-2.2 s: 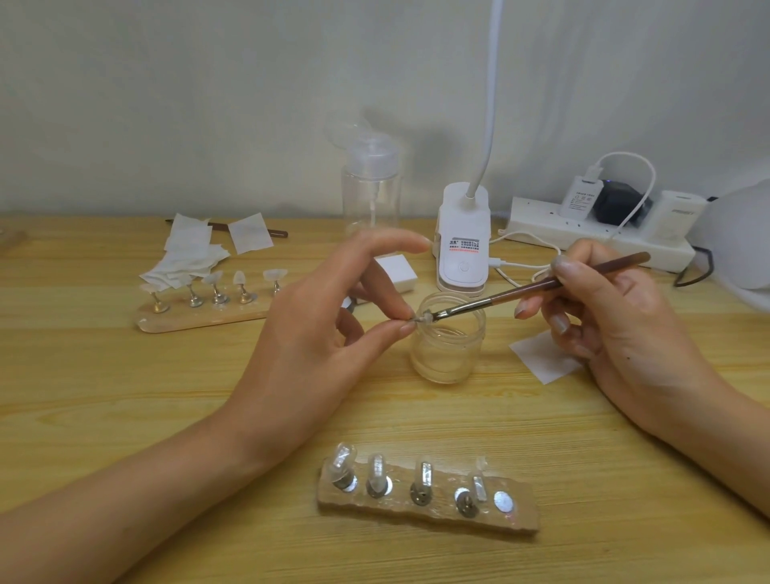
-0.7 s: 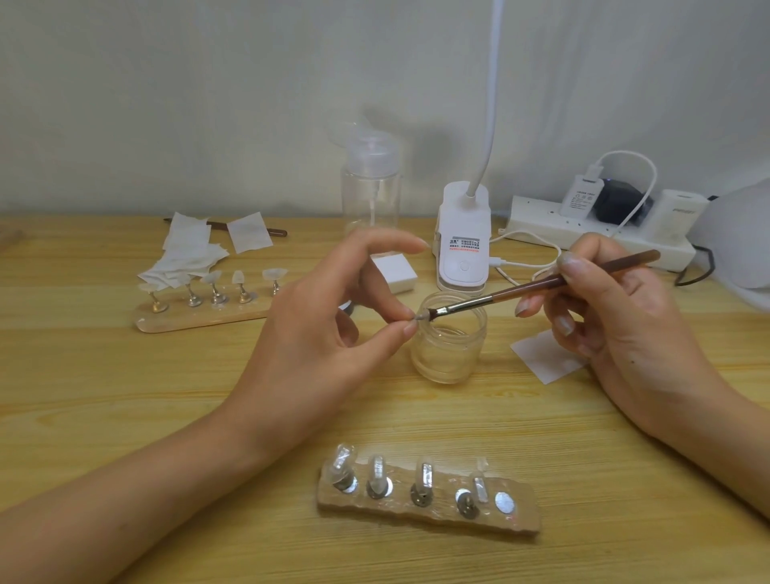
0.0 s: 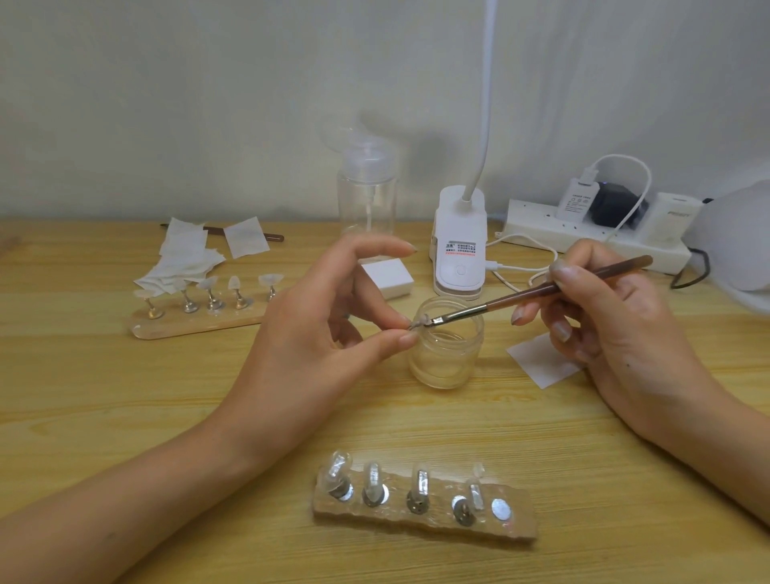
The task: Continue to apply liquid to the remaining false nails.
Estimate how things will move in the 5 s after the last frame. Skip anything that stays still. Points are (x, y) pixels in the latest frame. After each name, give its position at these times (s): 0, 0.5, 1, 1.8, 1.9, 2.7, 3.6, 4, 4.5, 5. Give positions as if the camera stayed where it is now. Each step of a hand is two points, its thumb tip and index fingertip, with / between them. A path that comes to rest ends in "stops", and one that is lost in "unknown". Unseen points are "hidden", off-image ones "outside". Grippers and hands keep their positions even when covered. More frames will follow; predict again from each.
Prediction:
brown-handled nail brush: (538, 291) (538, 292) (548, 284) (550, 285) (543, 289) (540, 293) (544, 292) (561, 285) (608, 282) (615, 272)
right hand: (556, 256)/(569, 287) (556, 257)/(568, 286) (567, 249)/(589, 286) (570, 249)/(592, 285) (562, 254)/(583, 286) (550, 256)/(569, 287) (562, 256)/(578, 287) (578, 253)/(594, 285) (618, 265)/(618, 257) (633, 250)/(643, 250)

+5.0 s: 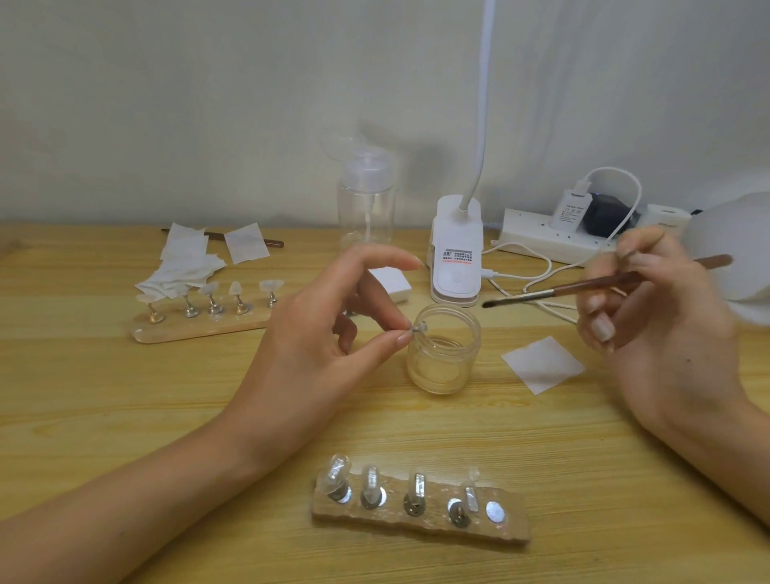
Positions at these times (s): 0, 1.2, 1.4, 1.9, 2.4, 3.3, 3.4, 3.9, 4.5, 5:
brown-handled nail brush: (606, 282) (534, 294) (535, 295) (534, 298) (542, 294) (539, 297) (539, 297) (567, 289) (629, 304) (724, 285)
right hand: (624, 261)/(632, 261) (562, 251)/(573, 289) (563, 254)/(566, 288) (559, 259)/(568, 292) (568, 251)/(579, 289) (566, 253)/(565, 290) (567, 255)/(564, 289) (582, 244)/(599, 285) (617, 273)/(612, 281) (717, 256)/(691, 268)

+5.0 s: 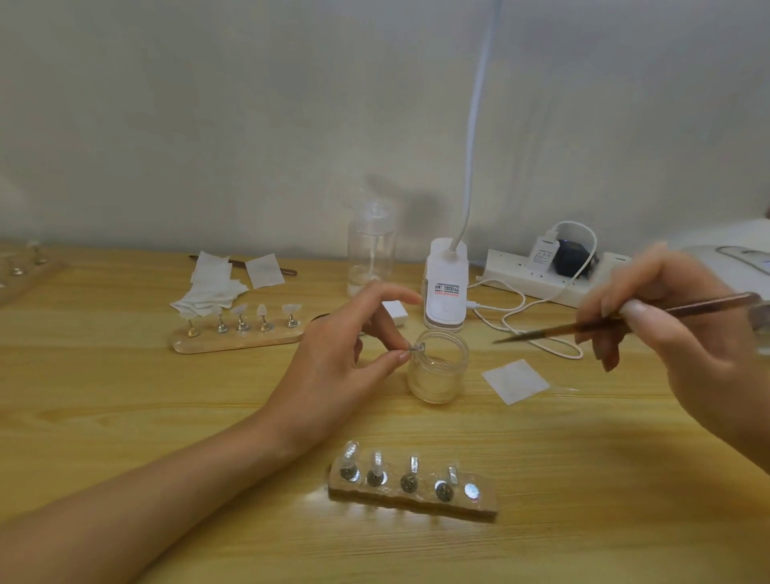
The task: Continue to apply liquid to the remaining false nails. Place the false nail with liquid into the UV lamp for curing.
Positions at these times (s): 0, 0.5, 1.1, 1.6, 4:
brown-handled nail brush: (626, 319) (565, 433) hidden hidden (605, 438)
clear false nail on a metal stand: (417, 349) (418, 350) (416, 348) (489, 426) outside
left hand: (409, 350)/(422, 299) (420, 352)/(407, 282) (412, 355)/(400, 253) (373, 279)/(379, 262) (744, 398)/(704, 401)
right hand: (622, 299)/(604, 307) (611, 456)/(569, 453) (406, 359)/(413, 249) (465, 432)/(482, 321) outside

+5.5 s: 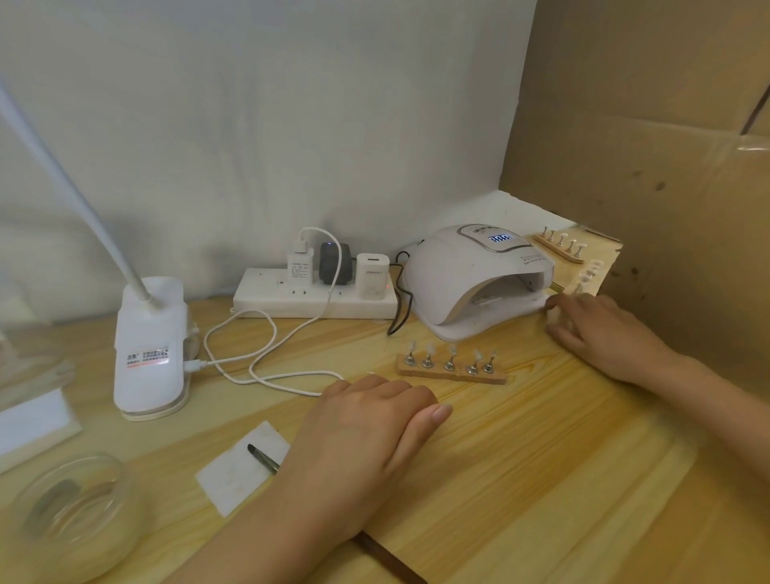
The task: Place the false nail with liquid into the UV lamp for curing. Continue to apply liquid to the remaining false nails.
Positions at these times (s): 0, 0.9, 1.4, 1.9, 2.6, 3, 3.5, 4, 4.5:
brown-handled nail brush: (339, 523) (339, 523) (339, 523) (339, 523) (339, 523) (339, 523) (312, 479) (281, 429) (244, 372)
rough-edged wooden nail holder: (451, 371) (501, 323) (495, 311) (488, 296) hidden hidden hidden hidden hidden
left hand: (440, 404)/(444, 406) (437, 401)/(440, 408) (434, 406)/(432, 402) (433, 409)/(431, 403) (392, 321)/(424, 366) unknown
right hand: (550, 324)/(551, 310) (527, 335)/(529, 280) unknown

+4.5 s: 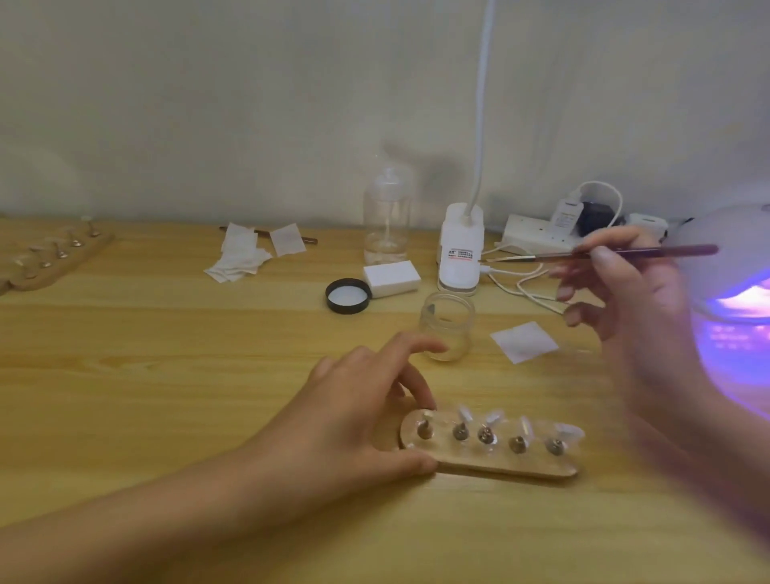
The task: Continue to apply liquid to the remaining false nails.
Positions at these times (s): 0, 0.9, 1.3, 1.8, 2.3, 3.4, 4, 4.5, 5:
brown-handled nail brush: (608, 254) (519, 282) (513, 284) (521, 283) (529, 277) (512, 280) (516, 280) stops
rounded wooden nail holder: (490, 448) (467, 447) stops
false nail on a gold stand: (426, 425) (405, 420) (425, 274) (419, 292) (427, 307) stops
left hand: (453, 470)/(464, 346) (415, 433)/(470, 342) (433, 283)/(417, 204) (421, 299)/(407, 236) (424, 309)/(419, 256) (424, 306)/(421, 256) (424, 305)/(421, 260) (425, 307)/(419, 270) (423, 311)/(419, 272)
right hand: (592, 249)/(589, 249) (496, 272)/(504, 284) (490, 281)/(491, 279) (520, 273)/(517, 274) (535, 266)/(540, 276) (512, 258)/(524, 277) (514, 262)/(528, 279) (526, 262)/(537, 278) (517, 263)/(531, 279)

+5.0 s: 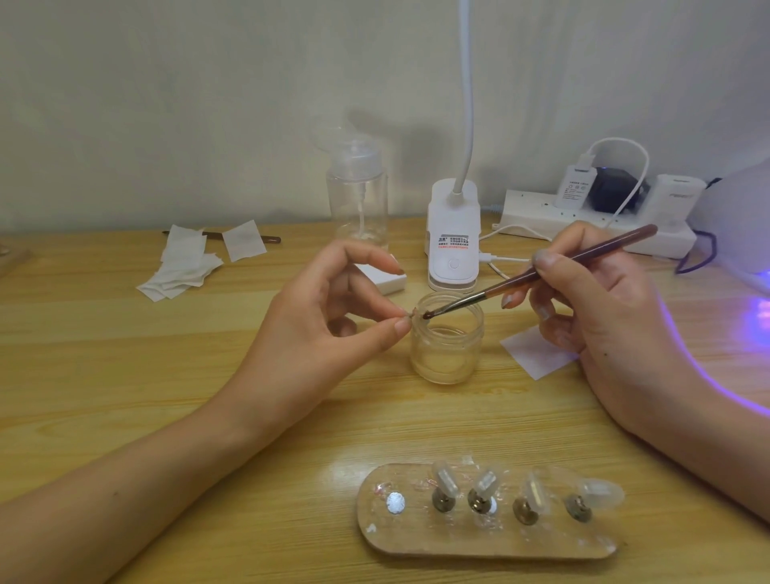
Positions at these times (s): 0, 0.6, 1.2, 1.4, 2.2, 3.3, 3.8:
brown-handled nail brush: (540, 272) (539, 271) (541, 272) (548, 264) (547, 267) (558, 262) (561, 263)
false nail on a gold stand: (420, 317) (420, 315) (419, 315) (420, 314) (419, 315) (405, 511) (399, 514)
left hand: (411, 320)/(401, 269) (413, 321)/(406, 269) (412, 323)/(406, 272) (412, 322)/(406, 270) (414, 324)/(404, 269) (412, 519)/(425, 365) (442, 575)/(427, 344)
right hand: (532, 246)/(554, 266) (532, 245)/(552, 266) (534, 249)/(555, 268) (550, 240)/(567, 261) (540, 242)/(561, 264) (558, 239)/(578, 254) (565, 238)/(579, 257)

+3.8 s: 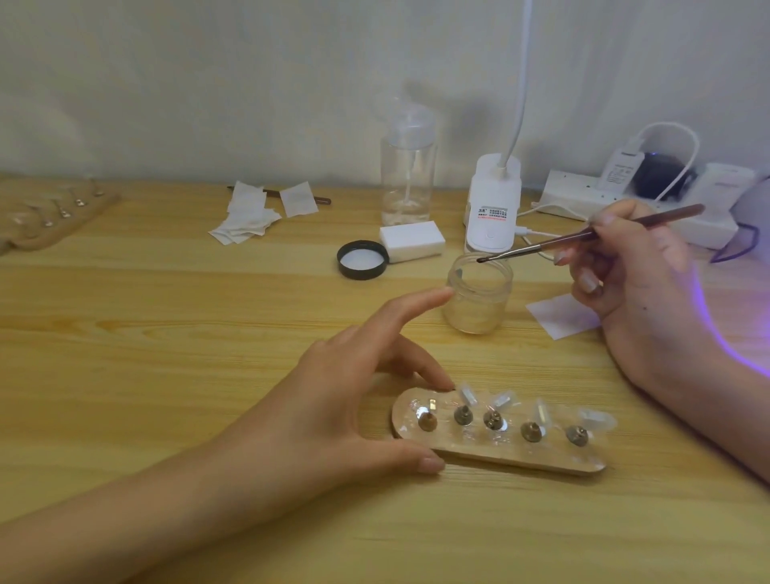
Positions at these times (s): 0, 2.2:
brown-handled nail brush: (591, 234) (549, 249)
clear false nail on a metal stand: (466, 407) (444, 364)
left hand: (457, 466)/(463, 287) (466, 284)/(491, 292)
right hand: (598, 211)/(608, 228) (542, 241)/(537, 243)

